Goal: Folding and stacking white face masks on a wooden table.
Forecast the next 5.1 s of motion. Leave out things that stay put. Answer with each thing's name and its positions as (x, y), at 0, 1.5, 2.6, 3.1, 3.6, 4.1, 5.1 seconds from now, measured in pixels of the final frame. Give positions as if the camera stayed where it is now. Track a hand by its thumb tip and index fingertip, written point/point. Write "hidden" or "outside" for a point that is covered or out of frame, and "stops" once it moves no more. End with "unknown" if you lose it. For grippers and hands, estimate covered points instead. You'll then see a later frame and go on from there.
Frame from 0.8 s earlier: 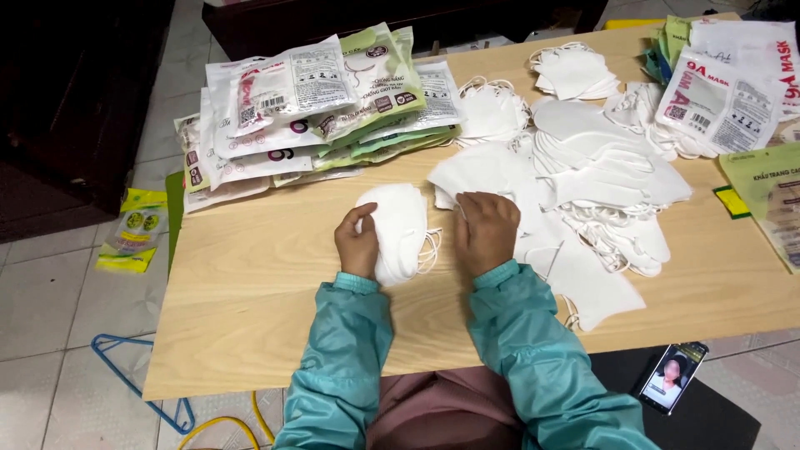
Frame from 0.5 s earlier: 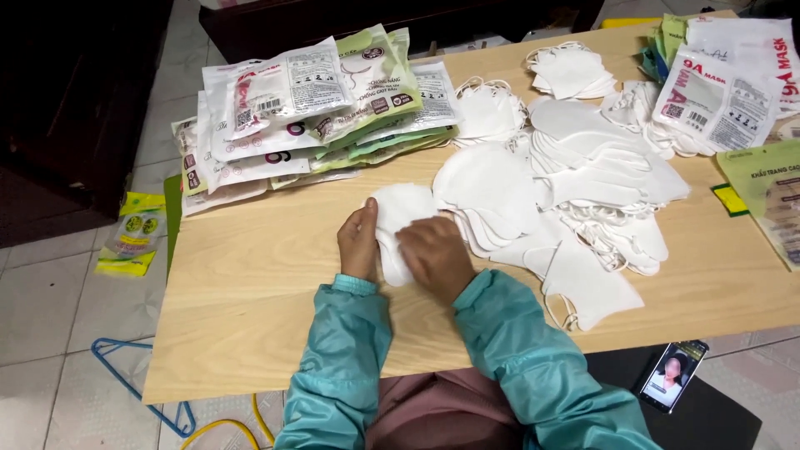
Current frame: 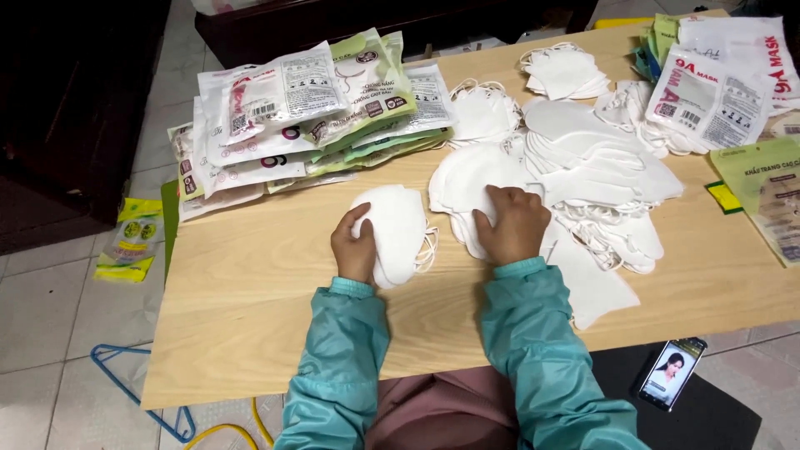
white folded face mask: (478, 184) (405, 228) (394, 225) (394, 225) hidden hidden hidden
white folded face mask: hidden (473, 185) (473, 183) (448, 192) (393, 223) (393, 223) hidden
white folded face mask: hidden hidden hidden hidden (472, 181) (458, 185) (387, 222)
left hand: (367, 223)/(367, 206) (372, 212)/(361, 203) (379, 228)/(383, 215) (383, 212)/(386, 213) (376, 222)/(345, 197) (378, 212)/(378, 207) (372, 224)/(339, 194)
right hand: (478, 214)/(488, 191) (427, 222)/(439, 195) (466, 218)/(479, 195) (444, 210)/(443, 200) (467, 216)/(476, 195) (445, 212)/(443, 205) (480, 190)/(487, 178)

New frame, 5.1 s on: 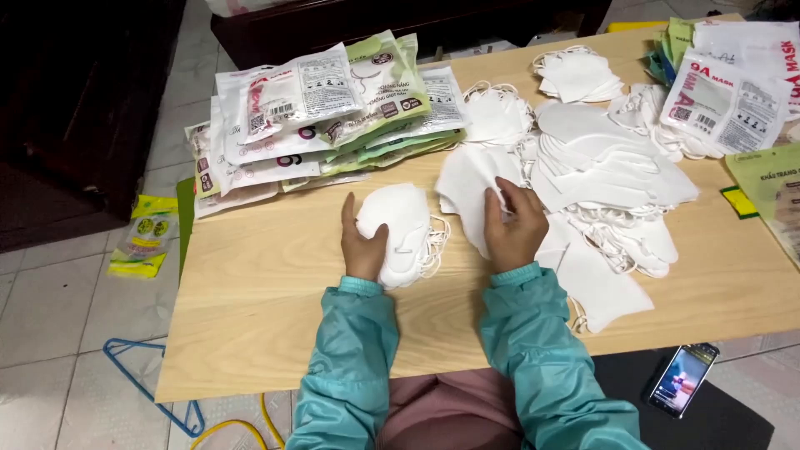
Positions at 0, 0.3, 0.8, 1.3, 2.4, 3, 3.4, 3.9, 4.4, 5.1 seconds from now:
white folded face mask: (476, 188) (415, 213) (404, 228) (404, 228) hidden hidden hidden hidden hidden hidden
white folded face mask: hidden (485, 181) (482, 186) (478, 183) (418, 229) (419, 233) (437, 223) (417, 232) (400, 230) hidden
white folded face mask: hidden hidden hidden hidden (485, 181) (485, 181) (485, 181) (485, 181) (482, 188) (408, 222)
left hand: (383, 224)/(351, 194) (366, 202)/(388, 206) (383, 222)/(371, 199) (383, 219)/(384, 211) (385, 219)/(385, 224) (389, 225)/(391, 221) (375, 218)/(373, 217) (394, 218)/(363, 186) (371, 220)/(339, 184) (391, 218)/(384, 205)
right hand: (491, 191)/(498, 180) (441, 203)/(451, 187) (472, 217)/(487, 190) (477, 200)/(476, 195) (447, 211)/(458, 201) (451, 215)/(459, 192) (489, 195)/(494, 192) (457, 204)/(460, 200) (477, 222)/(486, 202) (414, 225)/(415, 217)

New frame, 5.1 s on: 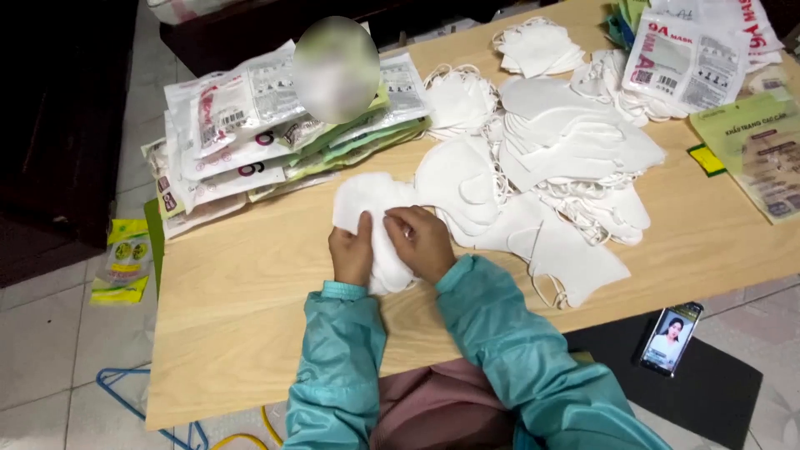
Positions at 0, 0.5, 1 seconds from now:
white folded face mask: (456, 177) (451, 178) (398, 197)
left hand: (364, 216)/(356, 204) (352, 222)/(314, 188) (352, 206)/(358, 199)
right hand: (386, 222)/(386, 214) (472, 183)/(479, 162) (415, 194)/(418, 180)

